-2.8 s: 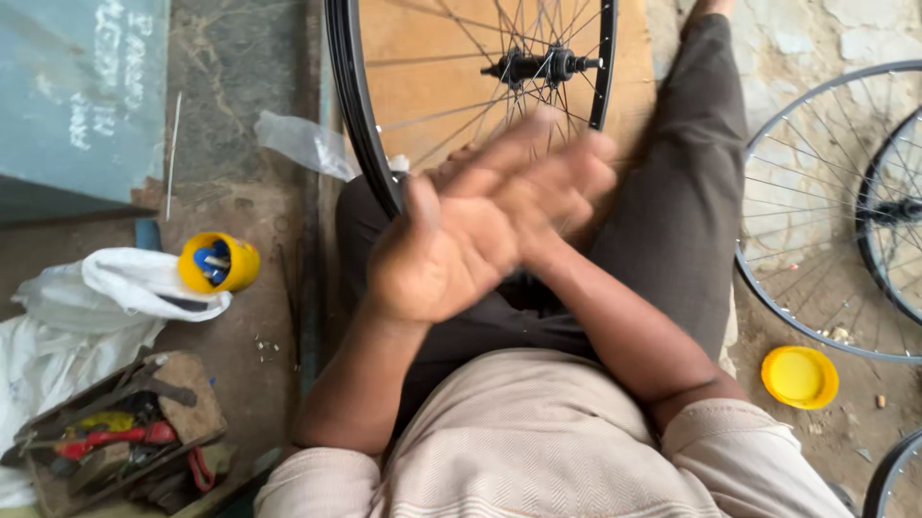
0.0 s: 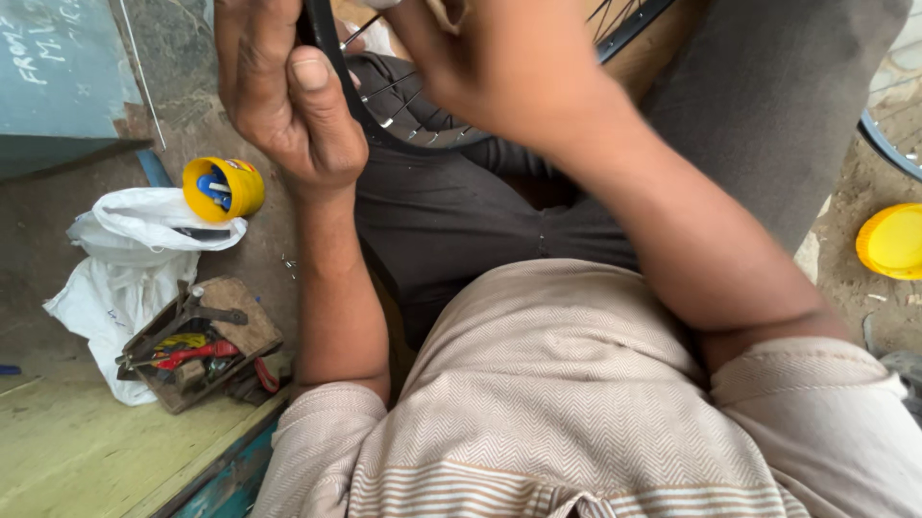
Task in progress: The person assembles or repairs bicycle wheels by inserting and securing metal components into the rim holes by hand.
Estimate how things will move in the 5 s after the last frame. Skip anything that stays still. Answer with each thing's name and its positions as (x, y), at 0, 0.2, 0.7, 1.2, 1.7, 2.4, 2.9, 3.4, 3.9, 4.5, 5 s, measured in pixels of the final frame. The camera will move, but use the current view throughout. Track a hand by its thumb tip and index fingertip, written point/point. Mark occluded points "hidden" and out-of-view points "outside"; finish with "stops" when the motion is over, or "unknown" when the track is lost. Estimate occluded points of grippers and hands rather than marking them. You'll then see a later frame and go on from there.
black spoked bicycle wheel: (447, 58) (446, 46) (451, 24) (425, 22) outside outside outside outside outside outside outside
round silver spoke wrench: hidden hidden outside outside outside outside outside outside (363, 24) (367, 2) (374, 20)
left hand: (302, 61)/outside (308, 63)/outside (316, 87)/(312, 22) (284, 97)/(239, 10) (373, 98)/(288, 40) (349, 53)/outside (349, 57)/outside (376, 64)/(307, 11) (365, 67)/outside (373, 71)/outside (378, 79)/outside

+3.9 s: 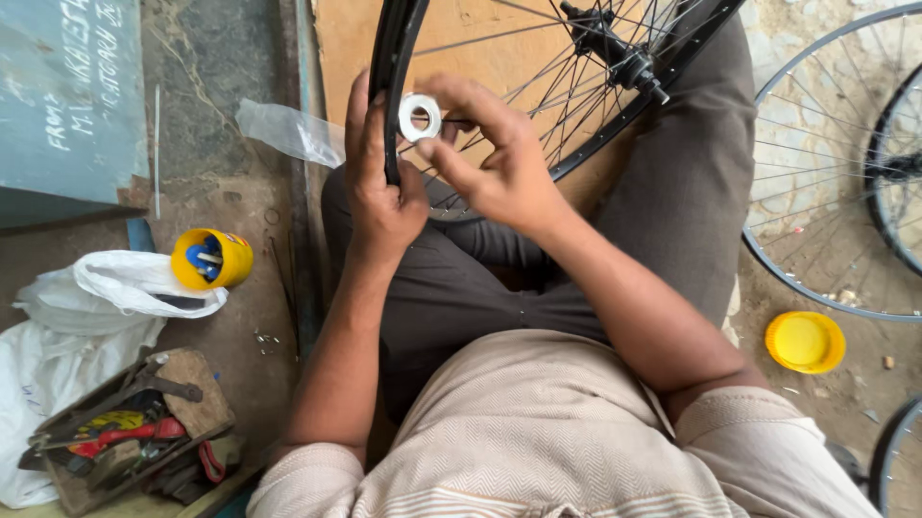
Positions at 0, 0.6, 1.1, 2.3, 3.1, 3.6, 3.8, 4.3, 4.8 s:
black spoked bicycle wheel: (576, 60) (589, 47) (589, 59) (655, 40) (658, 45) (651, 39) (644, 45) (660, 32) (657, 52)
round silver spoke wrench: (419, 118) (420, 106) (429, 116) (465, 156) (470, 148) (466, 146) (463, 147) (494, 137) hidden
left hand: (397, 151)/(384, 91) (402, 154)/(390, 91) (404, 160)/(391, 101) (447, 178)/(428, 130) (444, 182)/(434, 127) (449, 173)/(438, 123) (440, 172)/(428, 116) (468, 162)/(461, 106) (566, 184)/(494, 89)
right hand: (425, 129)/(422, 81) (422, 134)/(415, 87) (432, 150)/(431, 111) (465, 186)/(466, 140) (482, 169)/(473, 123) (458, 155)/(457, 102) (470, 178)/(472, 120) (493, 153)/(491, 95) (580, 139)/(592, 103)

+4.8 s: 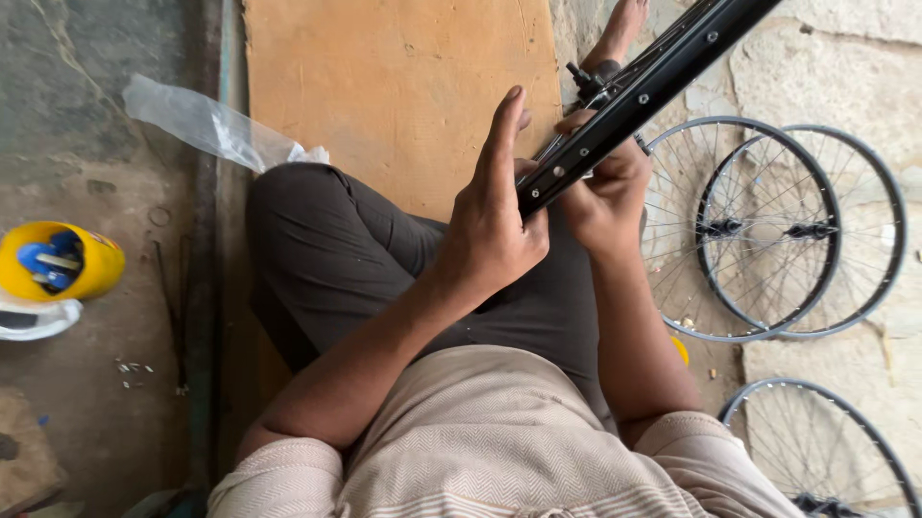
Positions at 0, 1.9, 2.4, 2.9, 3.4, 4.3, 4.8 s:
black spoked bicycle wheel: (634, 94) (302, 45) (269, 26) (276, 51) outside (289, 59) outside
left hand: (539, 193)/(508, 91) (148, 66)/(146, 66) (36, 65)/(72, 84) (107, 89)/(123, 105) outside/(22, 13) (45, 59)/(66, 76) (249, 73)/(239, 74)
right hand: (550, 156)/(563, 127) (448, 36)/(446, 66) outside/(433, 2) outside outside outside outside

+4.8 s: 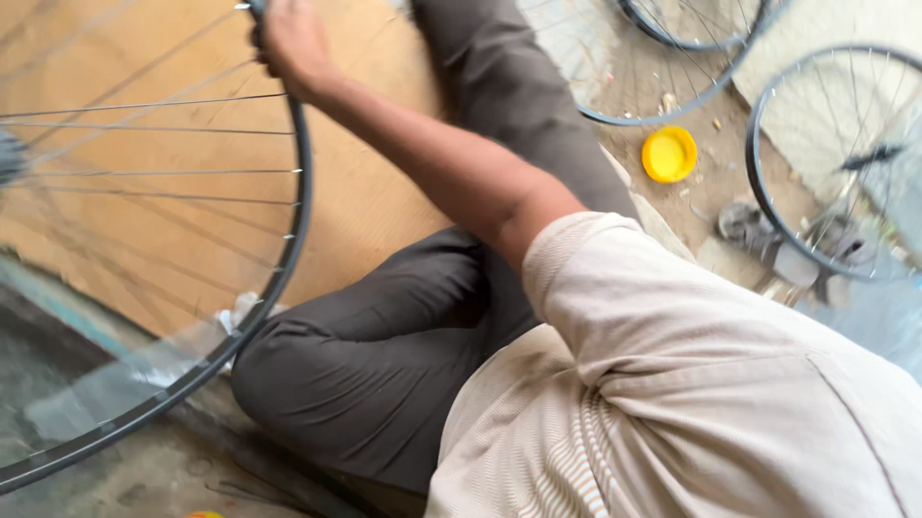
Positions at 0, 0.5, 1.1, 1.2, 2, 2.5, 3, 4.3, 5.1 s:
black spoked bicycle wheel: (72, 173) (468, 125) (511, 180) (528, 159) (552, 171) (579, 192) (571, 220) (619, 122) (629, 164)
round silver spoke wrench: hidden hidden hidden (476, 223) (491, 183) (502, 196) (513, 210) (523, 247) hidden
left hand: (193, 231)/(183, 236) (350, 234)/(302, 194) (458, 313)/(449, 272) (441, 302)/(445, 255) (481, 299)/(474, 258) (508, 324)/(511, 284) (540, 365)/(453, 309) (533, 349)/(525, 307) (551, 356)/(548, 312)

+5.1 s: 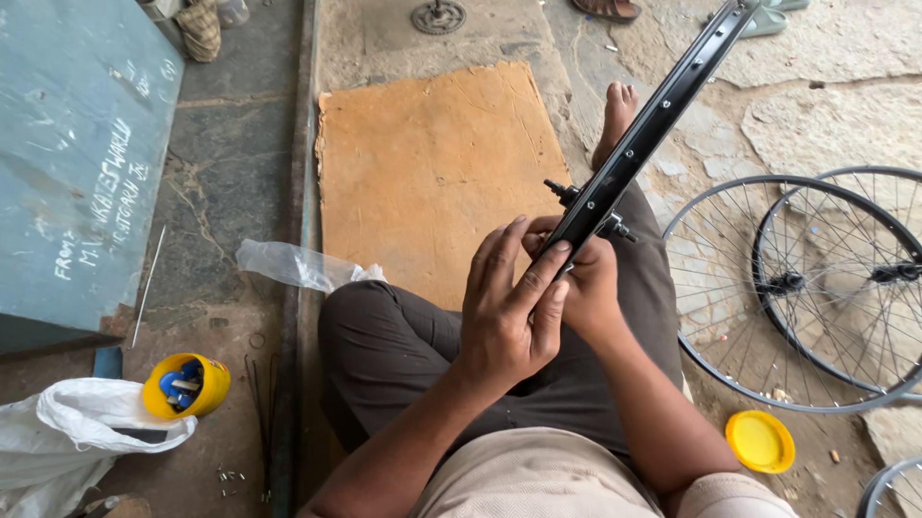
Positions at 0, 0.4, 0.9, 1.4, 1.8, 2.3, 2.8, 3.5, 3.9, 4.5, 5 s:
black spoked bicycle wheel: (619, 173) (613, 172) (640, 172) (603, 183) (582, 185) (580, 188) (622, 139) (599, 172) (600, 188) (596, 181) (591, 184)
round silver spoke wrench: hidden hidden hidden hidden hidden hidden (577, 227) (566, 222) (578, 243) (556, 242) (588, 236)
left hand: (559, 286)/(558, 243) (560, 281)/(560, 237) (574, 292)/(573, 248) (570, 283)/(567, 241) (559, 275)/(534, 223) (563, 271)/(518, 221) (532, 278)/(547, 225) (570, 286)/(560, 235) (588, 311)/(572, 259) (573, 297)/(548, 245) (577, 289)/(542, 233)
right hand: (532, 266)/(536, 235) (539, 270)/(541, 244) (549, 261)/(550, 237) (590, 257)/(574, 236) (570, 239)/(556, 229) (549, 270)/(558, 229) (580, 244)/(579, 210) (549, 255)/(552, 226) (605, 291)/(594, 257) (551, 263)/(549, 250) (563, 251)/(575, 219)

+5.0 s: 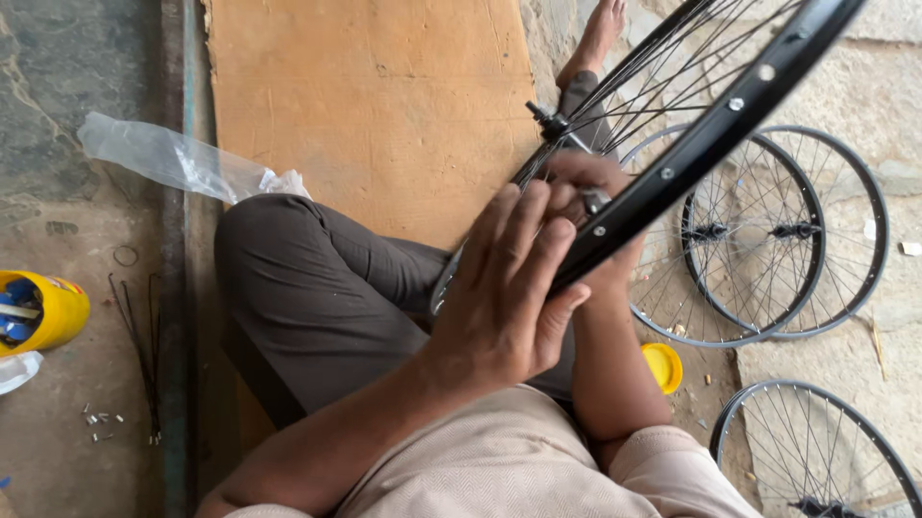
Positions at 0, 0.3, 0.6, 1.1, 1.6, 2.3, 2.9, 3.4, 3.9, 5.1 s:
black spoked bicycle wheel: (619, 137) (613, 134) (629, 138) (629, 140) (632, 139) (655, 133) (642, 141) (646, 135) (653, 137) (404, 102)
round silver spoke wrench: (592, 201) (578, 192) hidden hidden hidden hidden hidden (500, 21) hidden hidden
left hand: (578, 282)/(555, 207) (574, 276)/(569, 213) (568, 291)/(580, 236) (560, 295)/(567, 245) (548, 296)/(548, 248) (563, 316)/(568, 268) (564, 302)/(569, 253) (574, 302)/(580, 250) (575, 298)/(584, 249) (263, 171)/(214, 148)
right hand: (551, 209)/(574, 169) (570, 235)/(586, 171) (578, 252)/(575, 203) (651, 151)/(634, 122) (661, 107)/(627, 73) (684, 111)/(648, 81) (638, 140)/(634, 117) (631, 200)/(615, 191) (634, 197)/(619, 180) (537, 207)/(533, 213)

